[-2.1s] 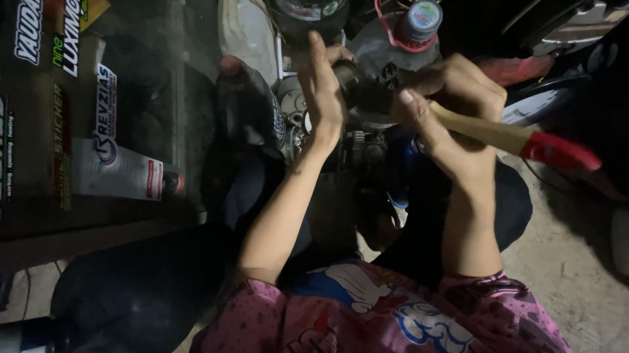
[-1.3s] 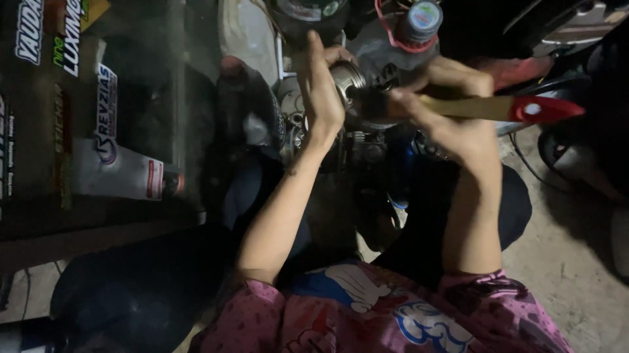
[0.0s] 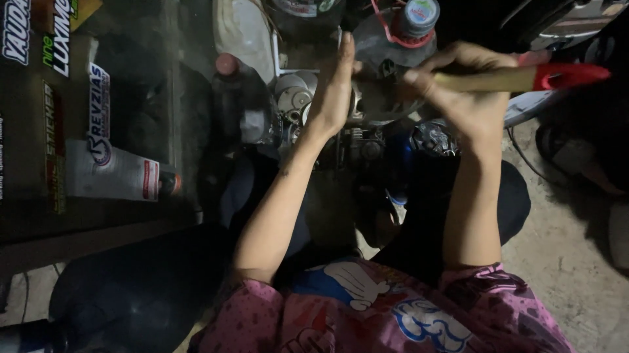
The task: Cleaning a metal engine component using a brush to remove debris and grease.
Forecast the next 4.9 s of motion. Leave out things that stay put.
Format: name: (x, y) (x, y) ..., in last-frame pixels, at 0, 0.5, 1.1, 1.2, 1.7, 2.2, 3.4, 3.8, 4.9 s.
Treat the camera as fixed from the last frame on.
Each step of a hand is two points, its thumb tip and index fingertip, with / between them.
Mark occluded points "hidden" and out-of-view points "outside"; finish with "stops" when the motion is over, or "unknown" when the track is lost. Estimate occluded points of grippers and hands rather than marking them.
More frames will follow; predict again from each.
paintbrush with red-tipped wooden handle: (472, 82) (481, 75) (481, 90) (458, 96) (443, 103) (444, 97) (462, 101) (466, 97) (422, 106)
metal engine piston: (355, 96) (360, 103) (356, 101) (354, 96) (345, 80) (347, 74) (346, 78) (347, 78) (340, 73)
left hand: (345, 48)/(344, 30) (358, 59)/(368, 59) (352, 63)/(351, 81) (346, 59)/(358, 70) (331, 46)/(352, 60) (340, 46)/(352, 45) (333, 49)/(351, 47) (334, 44)/(355, 48) (320, 50)/(338, 54)
right hand: (407, 73)/(423, 76) (422, 56)/(433, 62) (417, 72)/(432, 78) (394, 87)/(407, 85) (380, 85)/(395, 90) (381, 81)/(393, 84) (401, 92)/(414, 90) (410, 80)/(423, 84) (367, 87)/(380, 89)

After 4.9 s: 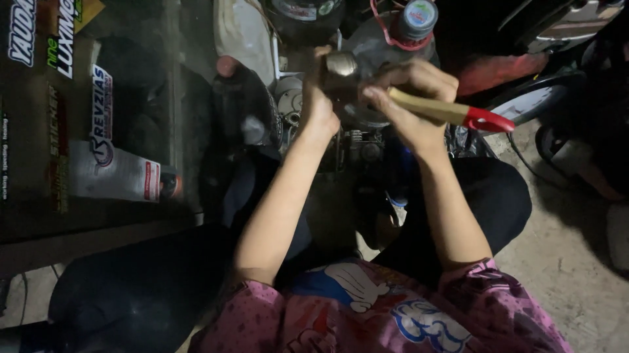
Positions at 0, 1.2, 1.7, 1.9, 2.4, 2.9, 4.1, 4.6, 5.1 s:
paintbrush with red-tipped wooden handle: (423, 105) (436, 102) (413, 115) (438, 91) (452, 88) (467, 94) (470, 74) (478, 70) (454, 84)
metal engine piston: (340, 73) (333, 63) (336, 64) (331, 60) (330, 65) (333, 65) (351, 76) (354, 78) (344, 62)
left hand: (321, 50)/(338, 54) (315, 41)/(325, 45) (315, 41)/(325, 44) (311, 40)/(317, 45) (312, 41)/(318, 44) (314, 40)/(323, 47) (335, 35)/(363, 53) (337, 37)/(363, 55) (318, 39)/(327, 31)
right hand: (368, 85)/(380, 87) (378, 84)/(391, 87) (366, 91)/(376, 92) (389, 65)/(400, 79) (408, 56)/(413, 70) (408, 63)/(417, 76) (419, 47)/(429, 57) (428, 45)/(453, 39) (407, 55)/(413, 66)

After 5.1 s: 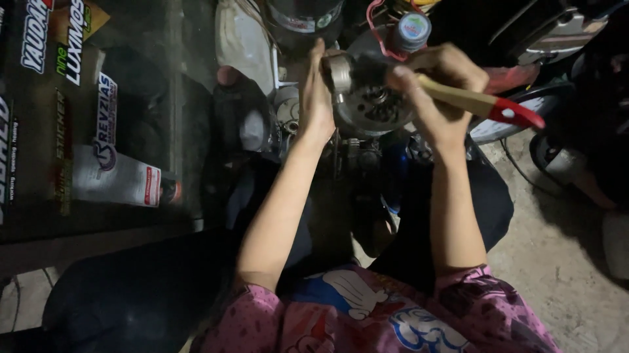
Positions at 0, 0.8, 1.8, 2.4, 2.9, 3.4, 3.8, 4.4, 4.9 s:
paintbrush with red-tipped wooden handle: (444, 94) (436, 84) (427, 63) (439, 70) (420, 85) (439, 83) (451, 82) (421, 86) (428, 81)
metal engine piston: (340, 74) (341, 66) (326, 64) (322, 60) (304, 50) (332, 45) (338, 45) (342, 41) (336, 48)
left hand: (315, 51)/(324, 44) (328, 44)/(338, 36) (302, 41)/(325, 34) (307, 45)/(324, 42) (276, 35)/(307, 24) (318, 28)/(333, 16) (327, 28)/(332, 16) (324, 34)/(338, 27) (314, 24)/(329, 21)
right hand: (398, 67)/(405, 77) (387, 71)/(397, 73) (385, 43)/(391, 50) (402, 42)/(408, 50) (363, 59)/(373, 68) (386, 48)/(397, 53) (398, 44)/(410, 50) (378, 55)/(387, 59) (382, 53)/(391, 60)

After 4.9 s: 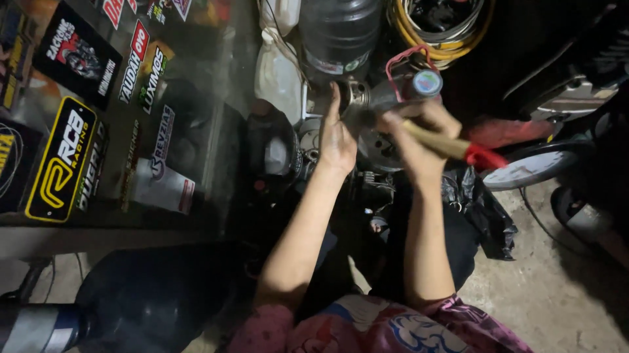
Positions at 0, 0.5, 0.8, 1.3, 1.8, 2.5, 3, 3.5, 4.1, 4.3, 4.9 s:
paintbrush with red-tipped wooden handle: (425, 136) (456, 139) (433, 150) (448, 137) (462, 137) (416, 148) (464, 129) (458, 146) (462, 171) (463, 177) (423, 162)
metal engine piston: (354, 99) (357, 101) (366, 104) (355, 111) (352, 115) (358, 109) (357, 107) (361, 105) (366, 116) (365, 115) (375, 122)
left hand: (336, 81)/(351, 77) (349, 90)/(347, 77) (357, 90)/(359, 81) (349, 93)/(354, 88) (349, 96)/(353, 88) (347, 92)/(360, 89) (353, 97)/(357, 85) (379, 116)/(364, 85) (380, 100)/(367, 86) (386, 105)/(362, 84) (373, 98)/(363, 92)
right hand: (387, 110)/(395, 117) (423, 107)/(430, 114) (400, 117)/(410, 123) (415, 109)/(420, 118) (430, 108)/(436, 118) (384, 125)/(395, 133) (443, 98)/(447, 108) (432, 113)/(436, 123) (424, 120)/(428, 139) (425, 128)/(430, 144) (387, 123)/(391, 137)

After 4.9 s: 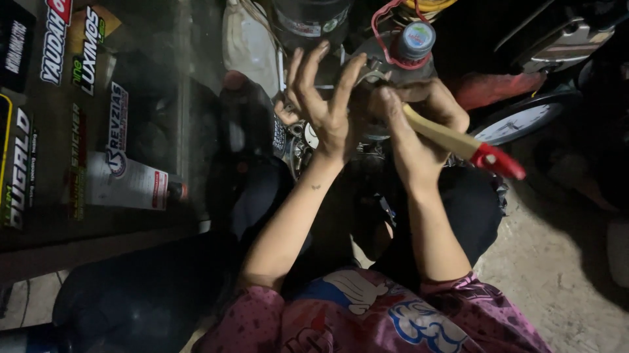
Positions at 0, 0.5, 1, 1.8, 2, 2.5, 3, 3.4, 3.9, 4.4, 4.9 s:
paintbrush with red-tipped wooden handle: (432, 130) (441, 124) (436, 132) (445, 118) (425, 126) (445, 119) (449, 121) (463, 116) (458, 118) (450, 115) (490, 90)
metal engine piston: (369, 88) (372, 89) (370, 92) (364, 83) (356, 81) (361, 85) (361, 84) (364, 87) (362, 85) (362, 87) (348, 77)
left hand: (363, 59)/(353, 53) (369, 64)/(361, 60) (367, 66)/(354, 60) (361, 60)/(358, 56) (351, 56)/(352, 55) (359, 63)/(365, 63) (368, 67)/(368, 68) (366, 66)/(368, 65) (368, 70)/(368, 62) (360, 64)/(364, 62) (350, 56)/(342, 47)
right hand: (388, 87)/(393, 103) (389, 87)/(397, 101) (380, 97)/(389, 105) (398, 77)/(407, 104) (384, 82)/(392, 104) (397, 76)/(406, 98) (402, 78)/(410, 105) (406, 83)/(420, 105) (401, 85)/(415, 105) (389, 84)/(406, 105) (451, 67)/(465, 86)

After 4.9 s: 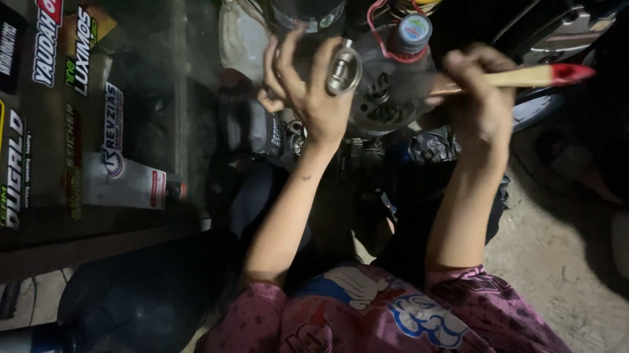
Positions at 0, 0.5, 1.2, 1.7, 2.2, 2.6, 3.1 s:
paintbrush with red-tipped wooden handle: (486, 80) (442, 115) (464, 117) (437, 120) (432, 125) (419, 136) (417, 144)
metal engine piston: (343, 71) (359, 78) (361, 81) stops
left hand: (345, 50)/(336, 40) (354, 64)/(358, 48) (375, 69)/(358, 53) (380, 70)/(357, 51) (359, 71)/(358, 59) (381, 75)/(358, 56) (353, 71)/(350, 49)
right hand: (447, 58)/(462, 77) (392, 88)/(405, 93) (406, 103)/(430, 107) (392, 94)/(413, 101) (386, 92)/(403, 106) (380, 108)/(389, 103) (370, 109)/(384, 105)

